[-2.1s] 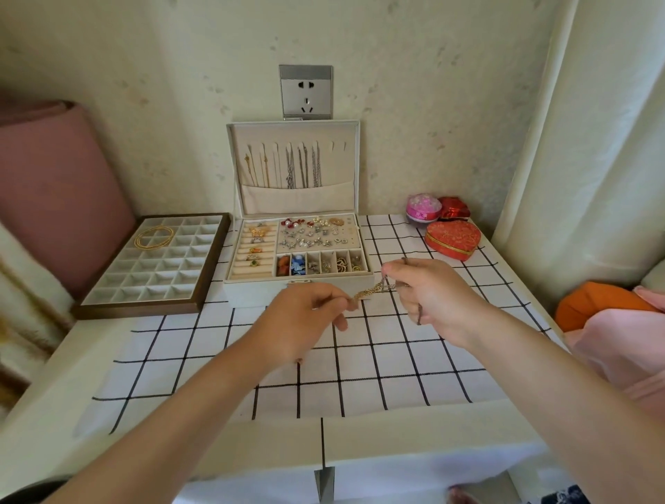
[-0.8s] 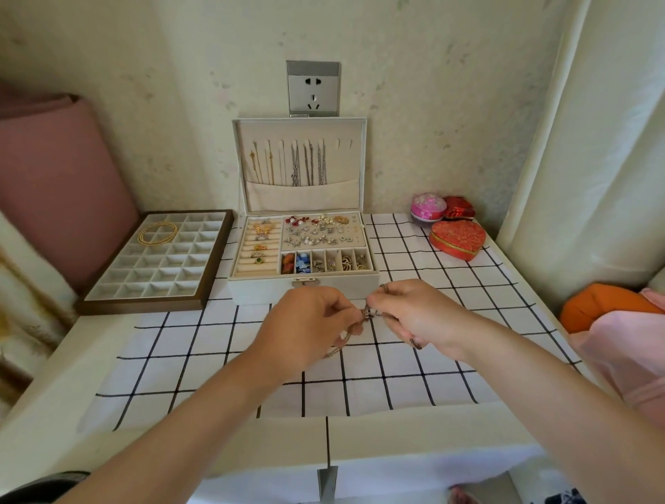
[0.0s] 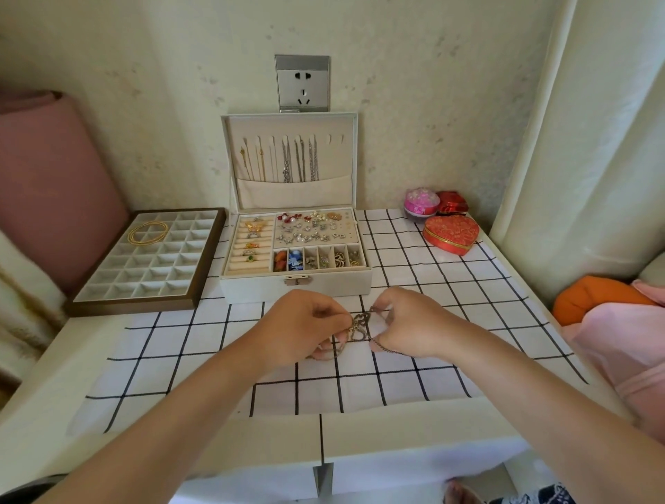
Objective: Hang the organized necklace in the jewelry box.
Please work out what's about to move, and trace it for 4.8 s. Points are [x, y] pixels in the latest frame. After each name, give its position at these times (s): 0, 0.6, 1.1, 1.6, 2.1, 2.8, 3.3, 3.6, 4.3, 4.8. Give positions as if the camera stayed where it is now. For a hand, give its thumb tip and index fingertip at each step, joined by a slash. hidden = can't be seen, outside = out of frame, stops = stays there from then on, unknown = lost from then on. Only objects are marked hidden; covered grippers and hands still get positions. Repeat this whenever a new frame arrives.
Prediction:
silver chain necklace: [364, 321] [349, 315] [344, 321] [338, 320] [383, 338] [382, 330] [379, 327] [378, 329] [381, 324] [368, 309]
gold necklace with pendant: [346, 336] [328, 348] [323, 351] [321, 344] [327, 341] [344, 308] [346, 308] [341, 311] [342, 295] [354, 306]
left hand: [350, 320]/[356, 330] [347, 313]/[348, 324] [343, 318]/[340, 327] [337, 309]/[337, 323] [343, 303]/[341, 310] [332, 302]/[341, 310] [338, 301]/[344, 309] [334, 298]/[338, 307] [327, 285]/[333, 294] [339, 312]/[341, 330]
right hand: [370, 345]/[371, 310] [350, 326]/[347, 327] [349, 330]/[350, 336] [335, 318]/[335, 320] [342, 319]/[343, 326] [355, 303]/[348, 310] [355, 297]/[351, 309] [354, 305]/[343, 311] [349, 289]/[347, 290] [359, 287]/[353, 303]

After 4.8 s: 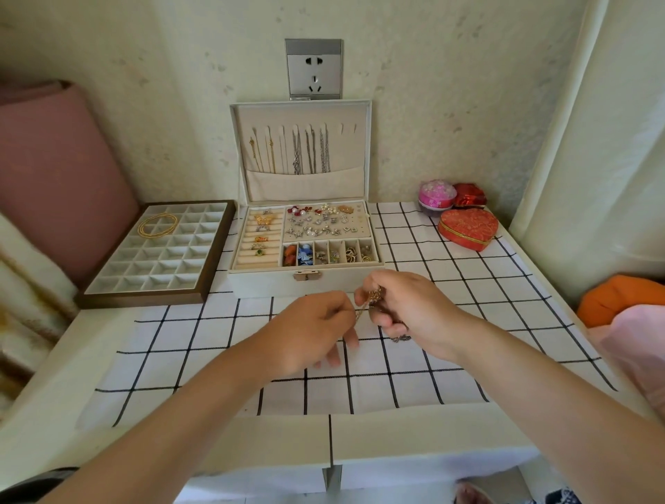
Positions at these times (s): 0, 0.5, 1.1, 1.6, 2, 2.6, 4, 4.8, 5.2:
silver chain necklace: [380, 307] [390, 325] [381, 320] [378, 323] [384, 324] [378, 324] [369, 320] [360, 322] [358, 326]
gold necklace with pendant: [366, 303] [353, 309] [323, 329] [348, 306] [349, 301] [321, 330] [354, 296] [335, 329] [335, 330]
left hand: [349, 310]/[352, 328] [342, 319]/[346, 322] [282, 330]/[294, 328] [346, 323]/[358, 310] [345, 304]/[349, 308] [347, 298]/[348, 298] [348, 293]/[351, 297] [349, 289]/[352, 298] [349, 300]/[351, 305]
right hand: [371, 283]/[364, 300] [377, 284]/[388, 272] [368, 300]/[362, 305] [353, 301]/[353, 315] [360, 289]/[358, 301] [366, 292]/[361, 300] [367, 274]/[358, 289] [346, 301]/[345, 302] [352, 302]/[352, 317]

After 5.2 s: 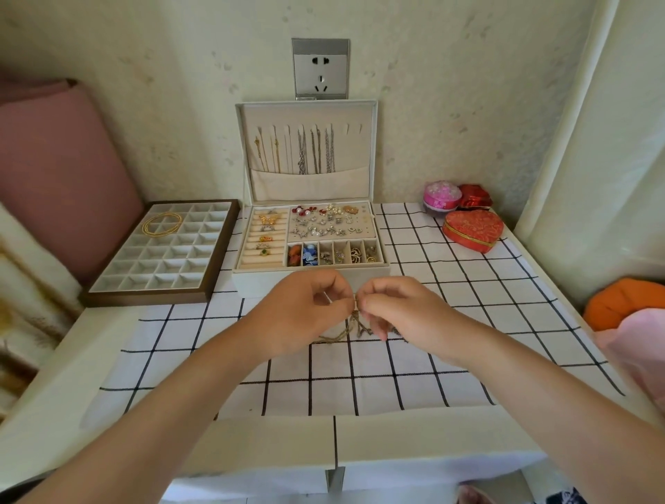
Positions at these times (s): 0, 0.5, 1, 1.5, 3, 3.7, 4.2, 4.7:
silver chain necklace: [365, 327] [376, 330] [380, 327] [352, 351] [352, 351] [338, 378] [363, 357] [432, 362]
gold necklace with pendant: [341, 330] [333, 318] [325, 318] [342, 306] [347, 366] [343, 368] [350, 351] [351, 344]
left hand: [355, 301]/[356, 306] [344, 287]/[343, 310] [328, 250]/[308, 284] [282, 221]/[252, 252] [257, 325]/[285, 320] [305, 318]/[328, 300] [312, 335]/[330, 299] [309, 347]/[309, 302]
right hand: [358, 303]/[358, 318] [361, 283]/[352, 298] [371, 270]/[373, 286] [379, 287]/[382, 287] [411, 321]/[385, 332] [361, 320]/[363, 331] [397, 246]/[384, 255] [452, 226]/[439, 233]

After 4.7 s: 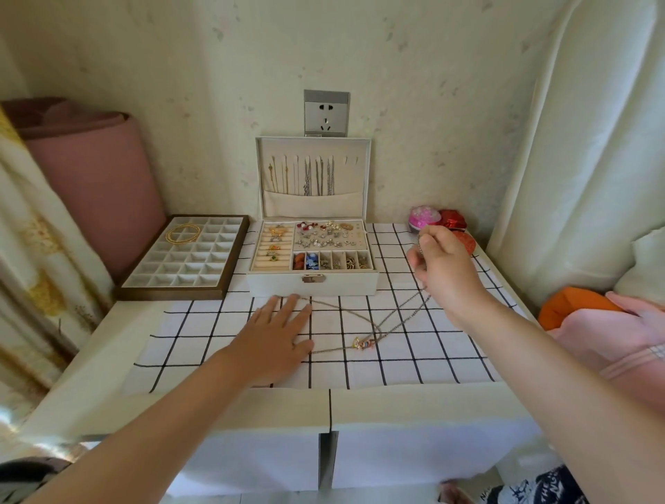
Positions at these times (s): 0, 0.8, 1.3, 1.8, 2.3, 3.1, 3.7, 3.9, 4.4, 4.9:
silver chain necklace: [400, 317] [404, 326] [365, 338] [378, 342] [359, 340] [358, 310] [352, 247] [350, 201] [343, 178] [341, 155]
gold necklace with pendant: [345, 333] [315, 329] [305, 321] [293, 325] [281, 329] stops
left hand: [309, 337]/[310, 301] [356, 343]/[366, 330] [349, 314]/[353, 321] [324, 315]/[338, 316] [335, 307]/[347, 286] [362, 263]/[369, 264] [333, 189]/[325, 208] [334, 160]/[337, 176] [339, 141]/[325, 160] [338, 166]/[335, 184]
right hand: [425, 237]/[414, 242] [388, 251]/[382, 260] [364, 355]/[367, 354] [374, 325]/[372, 338] [364, 320]/[342, 312] [379, 257]/[351, 241] [349, 198]/[346, 213] [349, 163]/[345, 169] [355, 140]/[357, 148] [349, 167]/[352, 181]

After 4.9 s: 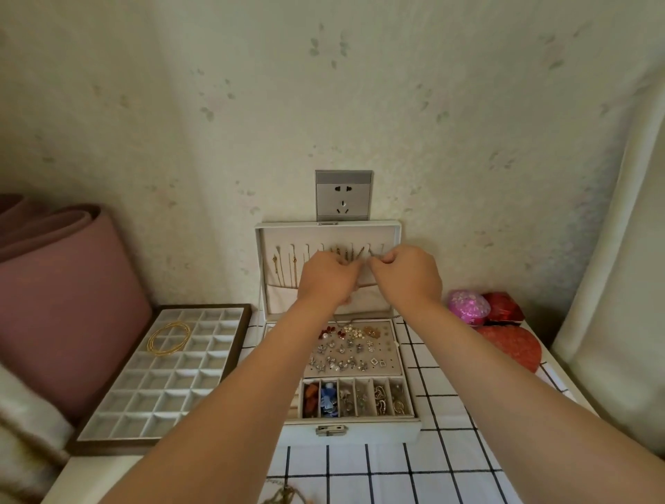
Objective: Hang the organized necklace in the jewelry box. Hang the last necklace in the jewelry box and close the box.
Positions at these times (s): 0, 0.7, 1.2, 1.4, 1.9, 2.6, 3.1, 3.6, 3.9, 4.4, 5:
silver chain necklace: [365, 258] [379, 271] [365, 257] [355, 259] [366, 261] stops
gold necklace with pendant: [285, 494] [285, 494] [285, 494] [285, 494] [285, 494] [285, 494] [270, 498] outside [302, 501] [397, 441] [405, 318]
left hand: [360, 258]/[356, 283] [353, 279]/[361, 272] [347, 298]/[348, 282] [350, 298]/[347, 290] [350, 304]/[347, 287] [255, 433]/[274, 441] [219, 468]/[225, 475] [247, 426]/[236, 449] [245, 376]/[217, 408] [353, 305]/[357, 326] [379, 237]/[380, 250]
right hand: [373, 257]/[377, 277] [391, 303]/[400, 317] [368, 252]/[367, 268] [354, 245]/[352, 257] [368, 292]/[356, 294] [273, 443]/[262, 452] [269, 471]/[274, 474] [279, 417]/[279, 452] [336, 354]/[364, 397] [431, 303]/[424, 323] [411, 228]/[412, 238]

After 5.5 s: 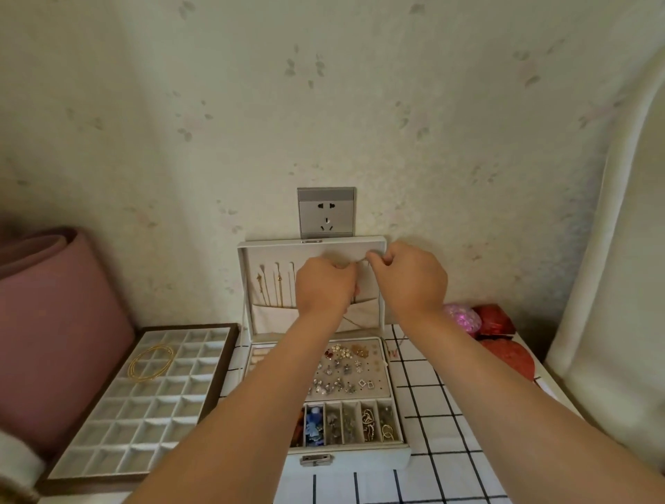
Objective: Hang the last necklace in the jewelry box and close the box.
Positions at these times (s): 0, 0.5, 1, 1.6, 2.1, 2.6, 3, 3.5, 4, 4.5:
gold necklace with pendant: [374, 312] [384, 336] [392, 319] [374, 298] [358, 288] [365, 274] [365, 274] [365, 278] hidden hidden
white jewelry box: [319, 347] [319, 347] [319, 347] [319, 347] [319, 347] [319, 347] [319, 347] [314, 355] [309, 396] [310, 426]
left hand: [351, 262]/[357, 287] [370, 297]/[379, 300] [386, 317]/[388, 308] [352, 328]/[352, 296] [348, 317]/[350, 306] [350, 319]/[354, 304] [349, 321]/[351, 302] [270, 262]/[235, 227] [239, 321]/[235, 286] [242, 462]/[248, 424]
right hand: [377, 249]/[387, 273] [364, 314]/[360, 327] [413, 373]/[419, 384] [388, 319]/[391, 335] [355, 278]/[351, 284] [378, 304]/[360, 303] [367, 312]/[354, 304] [364, 287]/[380, 222] [389, 313]/[382, 277] [392, 446]/[373, 388]

